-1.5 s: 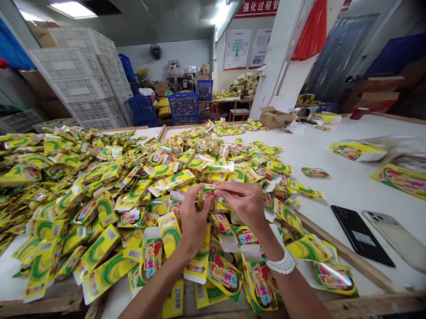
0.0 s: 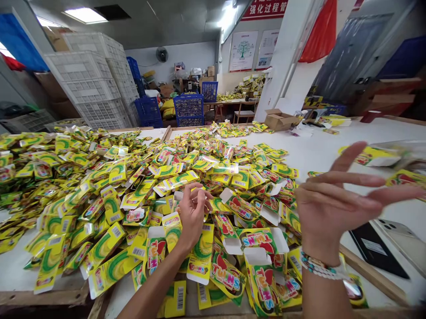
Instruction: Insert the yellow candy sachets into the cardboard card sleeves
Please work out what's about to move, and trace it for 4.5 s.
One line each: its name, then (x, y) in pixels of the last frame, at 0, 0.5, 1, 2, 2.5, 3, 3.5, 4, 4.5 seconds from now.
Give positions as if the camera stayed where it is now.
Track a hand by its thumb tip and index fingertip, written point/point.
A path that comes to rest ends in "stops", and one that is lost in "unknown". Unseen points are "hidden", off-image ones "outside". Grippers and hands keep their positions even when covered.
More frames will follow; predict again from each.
yellow candy card sleeve: (240, 206) (240, 209) (224, 191) (219, 200) (215, 201) (216, 205) (214, 206) (211, 207) (210, 210)
left hand: (202, 188)/(201, 189) (207, 192)/(205, 193) (219, 195)/(211, 184) (215, 202)/(213, 191) (220, 212)/(209, 187) (218, 216)/(212, 191) (215, 212)/(209, 191) (211, 214)/(204, 192) (212, 214)/(206, 195)
right hand: (414, 184)/(359, 139) (231, 199)/(227, 184) (222, 186)/(225, 176) (219, 194)/(217, 185) (215, 196)/(223, 174) (228, 185)/(219, 189) (222, 189)/(218, 191) (215, 197)/(211, 189) (213, 201)/(208, 196)

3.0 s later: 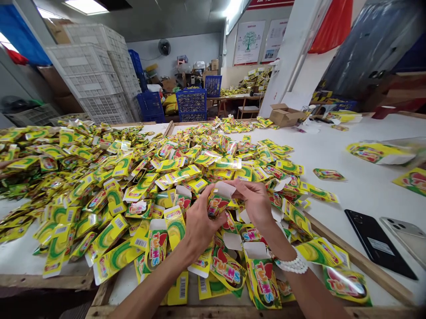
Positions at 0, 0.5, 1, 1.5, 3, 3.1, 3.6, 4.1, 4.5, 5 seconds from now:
yellow candy card sleeve: (218, 199) (216, 201) (213, 201) (212, 205) (213, 210) (213, 211) (211, 213) (209, 214) stops
left hand: (220, 211)/(214, 186) (217, 207)/(212, 185) (213, 209)/(207, 187) (214, 209)/(208, 189) (208, 197)/(210, 193) (207, 197)/(210, 194) (204, 199)/(207, 202) (202, 200)/(203, 205) (203, 203)/(203, 210) (204, 207)/(203, 211)
right hand: (231, 180)/(222, 183) (225, 183)/(221, 185) (217, 192)/(213, 184) (215, 195)/(211, 190) (213, 196)/(205, 191) (213, 198)/(204, 191) (216, 203)/(202, 197) (212, 208)/(200, 200) (213, 206)/(201, 198) (215, 209)/(206, 208)

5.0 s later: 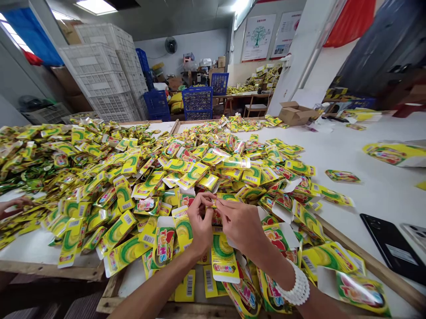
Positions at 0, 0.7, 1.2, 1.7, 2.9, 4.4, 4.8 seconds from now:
yellow candy card sleeve: hidden hidden (229, 202) (220, 201) (220, 195) (228, 201) (227, 204)
left hand: (212, 206)/(211, 210) (212, 211)/(217, 210) (212, 214)/(220, 197) (217, 203)/(222, 193) (225, 201)/(208, 182) (230, 205)/(219, 185) (226, 200)/(222, 185)
right hand: (222, 208)/(213, 207) (222, 208)/(214, 204) (378, 158)/(321, 173) (228, 207)/(212, 196) (229, 191)/(226, 184) (232, 188)/(231, 186) (231, 189)/(230, 188)

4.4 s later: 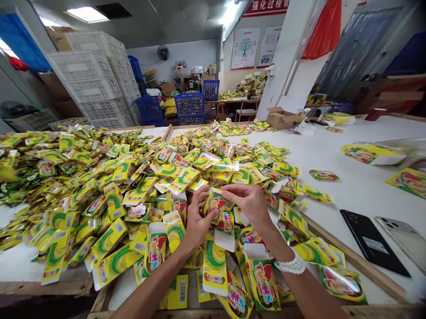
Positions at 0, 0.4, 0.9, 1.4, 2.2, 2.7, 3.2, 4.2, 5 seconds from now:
left hand: (219, 207)/(209, 188) (215, 202)/(213, 188) (210, 197)/(210, 194) (214, 199)/(215, 196) (214, 201)/(215, 197) (216, 200)/(219, 199) (215, 200)/(216, 196) (216, 210)/(217, 192) (214, 211)/(217, 193)
right hand: (220, 191)/(220, 189) (220, 192)/(220, 191) (217, 196)/(213, 197) (215, 196)/(207, 193) (219, 193)/(213, 192) (219, 193)/(213, 193) (220, 191)/(216, 195) (222, 193)/(217, 192) (220, 197)/(212, 193)

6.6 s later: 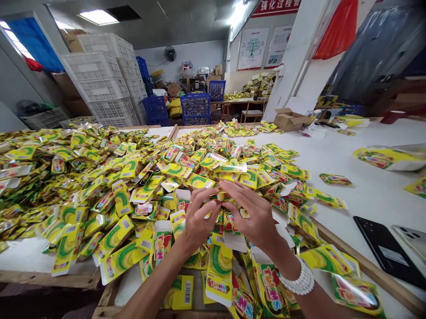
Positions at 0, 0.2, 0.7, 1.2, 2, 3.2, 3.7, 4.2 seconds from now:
yellow candy card sleeve: (220, 197) (221, 197) (220, 199) (228, 205) (229, 210) (225, 214) stops
left hand: (215, 202)/(215, 200) (219, 200)/(201, 188) (218, 198)/(213, 191) (226, 203)/(221, 193) (226, 205)/(224, 194) (224, 201)/(221, 203) (229, 207)/(225, 201) (229, 207)/(225, 206)
right hand: (229, 199)/(217, 184) (227, 196)/(230, 181) (224, 195)/(224, 189) (235, 183)/(233, 187) (230, 198)/(227, 194) (225, 202)/(221, 202) (227, 206)/(223, 203) (226, 208)/(222, 205)

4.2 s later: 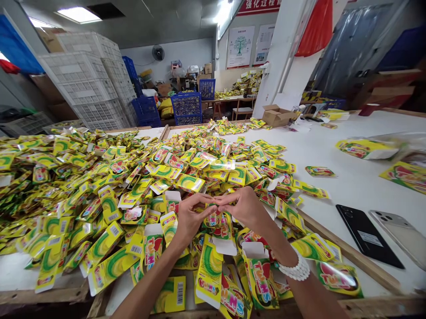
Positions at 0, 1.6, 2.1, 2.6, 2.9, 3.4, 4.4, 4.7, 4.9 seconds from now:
yellow candy card sleeve: (190, 183) (190, 183) (192, 183) (203, 185) (210, 187) (210, 190) (212, 199) (213, 200) (217, 203)
left hand: (217, 206)/(214, 204) (189, 192)/(188, 193) (189, 191)/(193, 184) (204, 208)/(223, 207) (208, 210)/(225, 210) (208, 199)/(198, 186) (206, 197)/(206, 186) (208, 198)/(209, 192) (210, 202)/(213, 195)
right hand: (215, 207)/(210, 204) (395, 163)/(327, 160) (233, 195)/(226, 192) (212, 206)/(208, 184) (209, 201)/(210, 202) (212, 189)/(213, 182) (213, 193)/(215, 193) (215, 193)/(215, 192) (225, 182)/(218, 179)

